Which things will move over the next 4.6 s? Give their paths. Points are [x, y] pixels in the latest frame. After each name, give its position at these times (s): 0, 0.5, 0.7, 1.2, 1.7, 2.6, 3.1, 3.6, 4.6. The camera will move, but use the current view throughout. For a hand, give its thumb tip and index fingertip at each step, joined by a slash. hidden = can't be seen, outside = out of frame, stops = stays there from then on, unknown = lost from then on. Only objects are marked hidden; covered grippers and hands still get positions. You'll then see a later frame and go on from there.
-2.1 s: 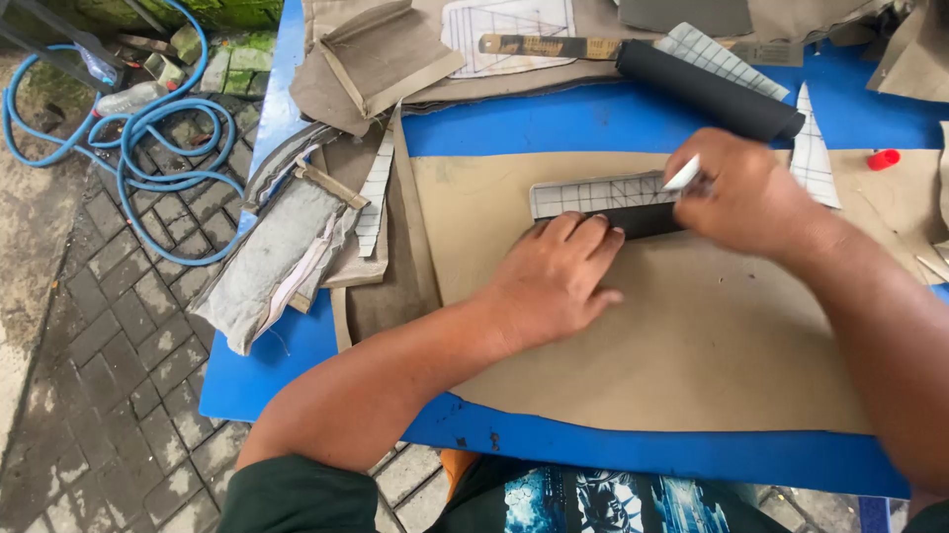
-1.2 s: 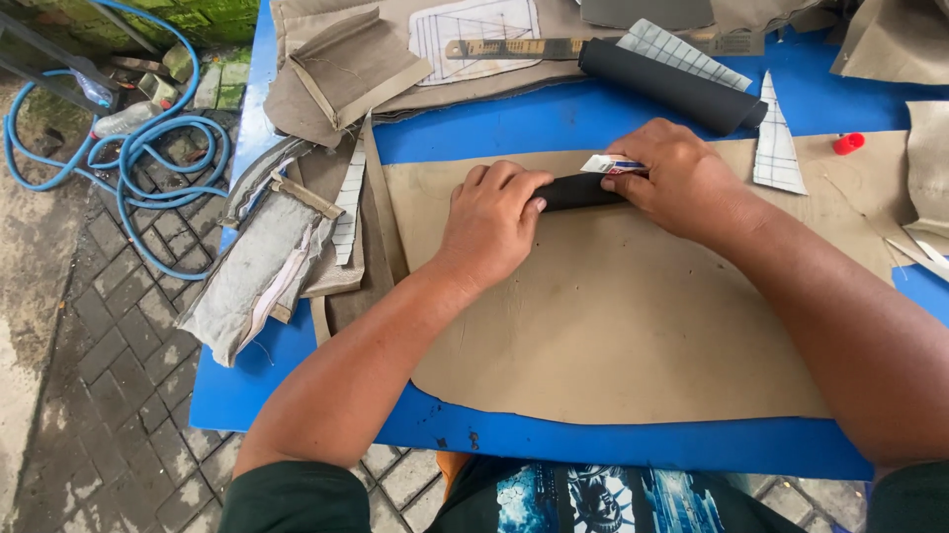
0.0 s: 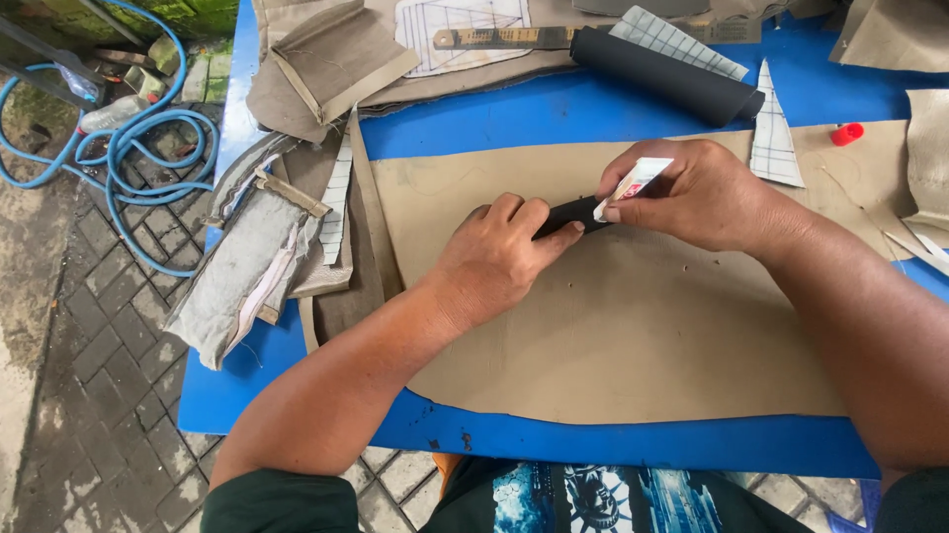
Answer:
black sheet with white grid backing: [571, 215] [571, 214] [569, 212] [577, 213] [578, 212] [576, 199] [596, 232] [585, 220] [579, 206]
small white glue tube: [632, 184] [666, 170] [626, 203] [707, 155] [691, 171] [654, 180] [631, 201] [674, 125] [597, 283]
left hand: [542, 230]/[578, 220] [535, 227]/[578, 216] [553, 231]/[568, 229] [531, 229]/[576, 214] [529, 226]/[578, 214] [555, 230]/[571, 224] [550, 250]/[551, 212] [573, 278]/[557, 300] [527, 320]/[556, 259]
right hand: [606, 218]/[600, 199] [634, 201]/[631, 192] [604, 224]/[593, 220] [682, 181]/[665, 178] [668, 196]/[657, 199] [632, 203]/[625, 186] [615, 226]/[615, 180] [645, 138]/[670, 135] [602, 310]/[585, 297]

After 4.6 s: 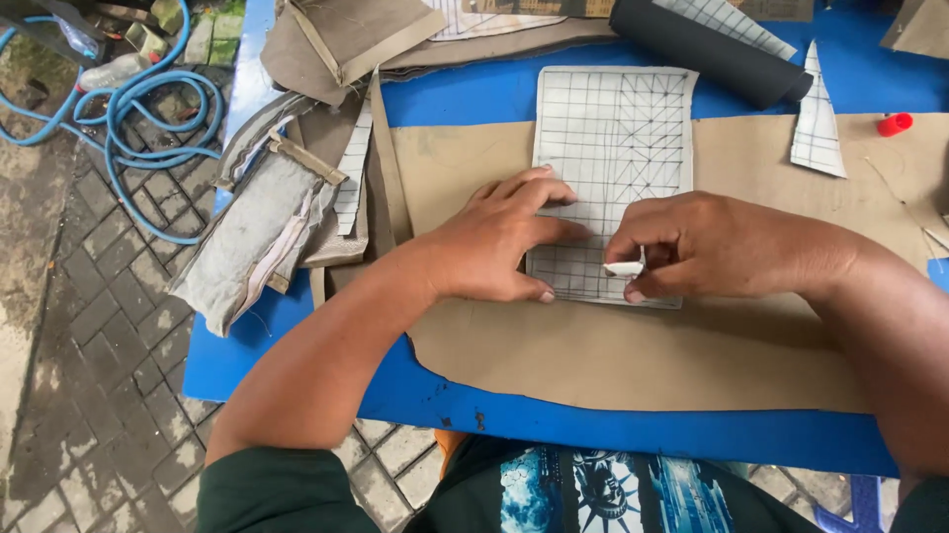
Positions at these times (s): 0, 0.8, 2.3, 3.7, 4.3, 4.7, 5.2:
black sheet with white grid backing: [611, 185] [607, 178] [610, 170] [600, 178] [600, 177] [606, 177] [601, 165]
small white glue tube: [626, 266] [581, 280] [664, 225] [659, 186] [629, 212] [705, 181] [685, 201]
left hand: [549, 301]/[582, 240] [534, 288]/[571, 237] [569, 241]/[571, 229] [635, 407]/[638, 285] [635, 404]/[636, 286] [638, 367]/[650, 266] [579, 252]/[602, 218]
right hand: [631, 294]/[612, 280] [569, 303]/[540, 289] [671, 249]/[665, 250] [626, 204]/[601, 184] [599, 231]/[598, 223] [677, 196]/[673, 211] [665, 219]/[648, 214]

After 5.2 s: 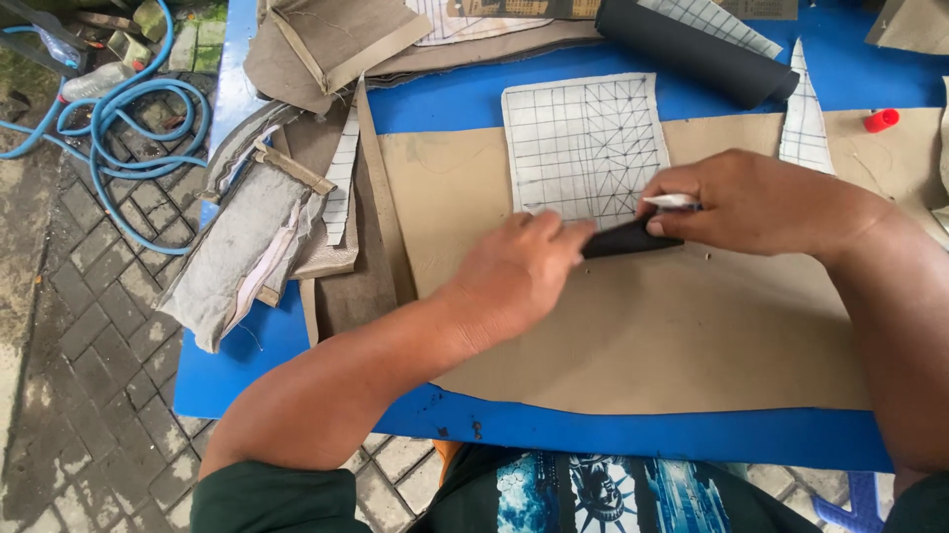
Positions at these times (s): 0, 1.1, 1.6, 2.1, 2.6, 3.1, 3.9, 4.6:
black sheet with white grid backing: [587, 169] [584, 166] [583, 164] [589, 162] [585, 161] [584, 147] [591, 192] [592, 201]
small white glue tube: [672, 203] [617, 178] [571, 215] [665, 188] [657, 213] [655, 163] [664, 245] [629, 179]
left hand: [568, 257]/[591, 222] [625, 350]/[601, 244] [611, 347]/[597, 249] [621, 334]/[609, 231] [597, 301]/[599, 221] [553, 184]/[557, 175] [600, 315]/[620, 244] [624, 357]/[622, 261]
right hand: [652, 221]/[636, 216] [608, 193]/[583, 162] [564, 229]/[545, 200] [657, 199]/[631, 188] [647, 264]/[625, 230] [650, 187]/[646, 153] [683, 257]/[650, 246] [606, 215]/[594, 176]

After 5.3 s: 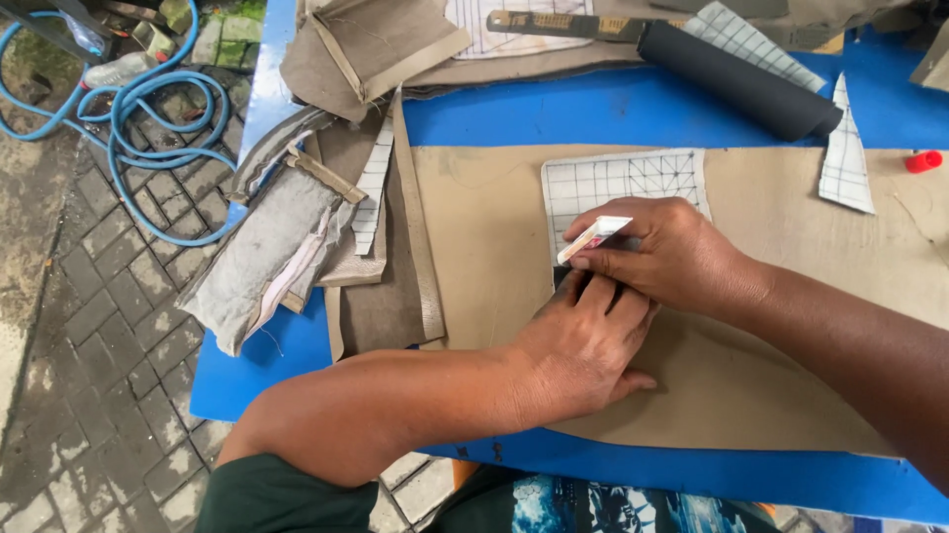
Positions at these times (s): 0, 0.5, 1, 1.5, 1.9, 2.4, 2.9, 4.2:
black sheet with white grid backing: [623, 204] [630, 221] [637, 217] [629, 204] [630, 205] [642, 244] [608, 246] [634, 245]
small white glue tube: [593, 237] [681, 220] [748, 233] [708, 224] [699, 269] [735, 210] [631, 229] [725, 284]
left hand: [652, 380]/[648, 299] [651, 383]/[657, 285] [635, 315]/[667, 266] [610, 227]/[622, 222] [592, 240]/[599, 251] [663, 414]/[657, 296] [669, 420]/[653, 296] [616, 301]/[655, 283]
right hand: [575, 261]/[569, 239] [663, 248]/[661, 240] [749, 248]/[718, 242] [699, 236]/[690, 206] [683, 249]/[678, 236] [735, 242]/[716, 214] [606, 258]/[612, 240] [702, 310]/[694, 282]

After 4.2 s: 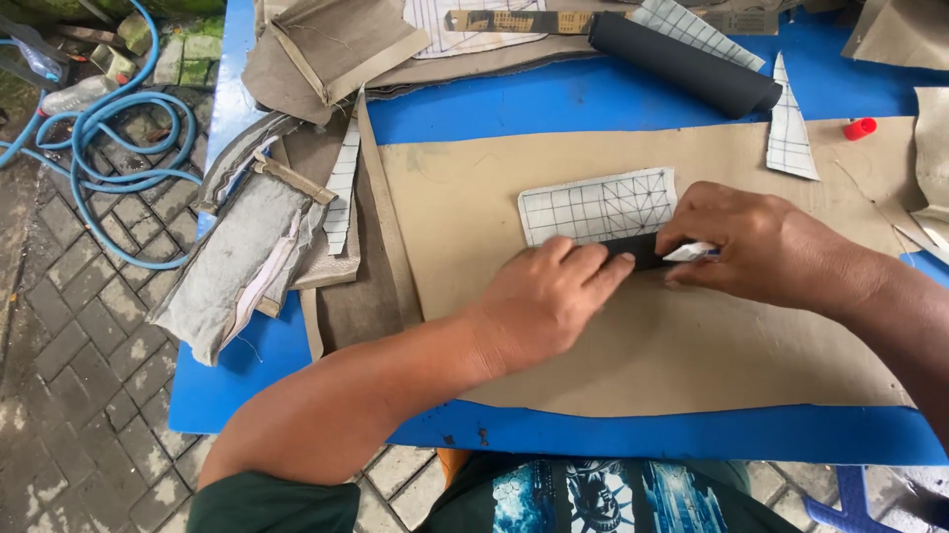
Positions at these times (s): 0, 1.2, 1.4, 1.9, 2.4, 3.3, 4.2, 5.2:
black sheet with white grid backing: [602, 222] [585, 212] [584, 211] [604, 206] [598, 186] [611, 193] [594, 194] [604, 175]
small white glue tube: [691, 253] [539, 181] [574, 172] [668, 178] [653, 163] [694, 158] [646, 173] [670, 176]
left hand: [589, 277]/[625, 256] [619, 345]/[600, 238] [623, 344]/[607, 233] [593, 272]/[606, 229] [546, 181]/[574, 160] [557, 204]/[578, 168] [566, 223]/[583, 206] [578, 209]/[584, 172]
right hand: [672, 281]/[662, 254] [515, 204]/[516, 191] [556, 193]/[553, 184] [652, 200]/[631, 184] [631, 180]/[619, 148] [660, 179]/[659, 154] [629, 191]/[626, 165] [646, 188]/[643, 162]

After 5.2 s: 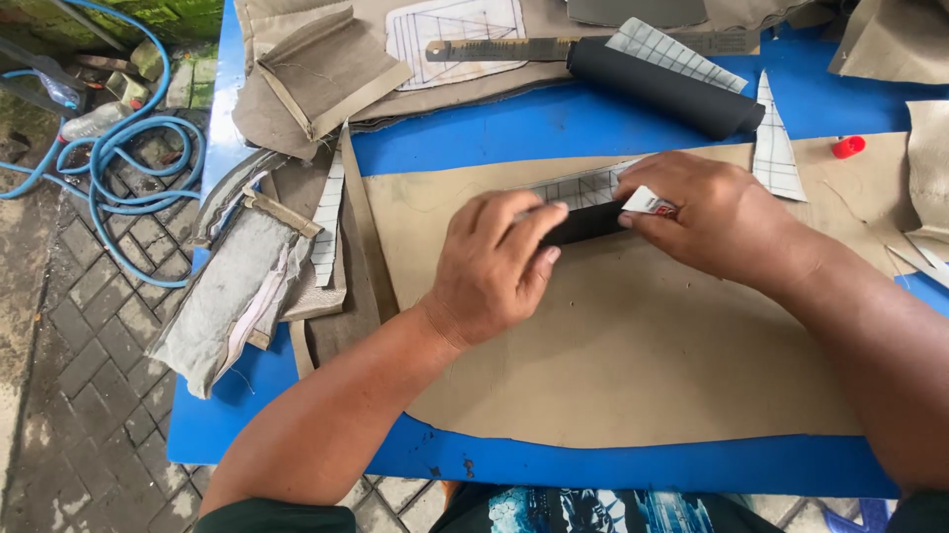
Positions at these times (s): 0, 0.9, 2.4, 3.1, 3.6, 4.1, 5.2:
black sheet with white grid backing: [581, 207] [594, 208] [578, 196] [576, 189] [576, 188] [577, 185] [579, 175]
small white glue tube: [649, 204] [720, 115] [561, 295] [594, 277] [650, 261] [660, 268] [660, 237]
left hand: [552, 244]/[558, 207] [566, 299]/[606, 257] [523, 309]/[551, 277] [521, 300]/[554, 261] [525, 297]/[560, 264] [543, 303]/[538, 304] [519, 256]/[538, 282]
right hand: [627, 217]/[622, 191] [675, 122]/[688, 112] [541, 324]/[532, 298] [585, 303]/[570, 275] [639, 282]/[639, 284] [660, 331]/[637, 278] [654, 260]/[640, 231]

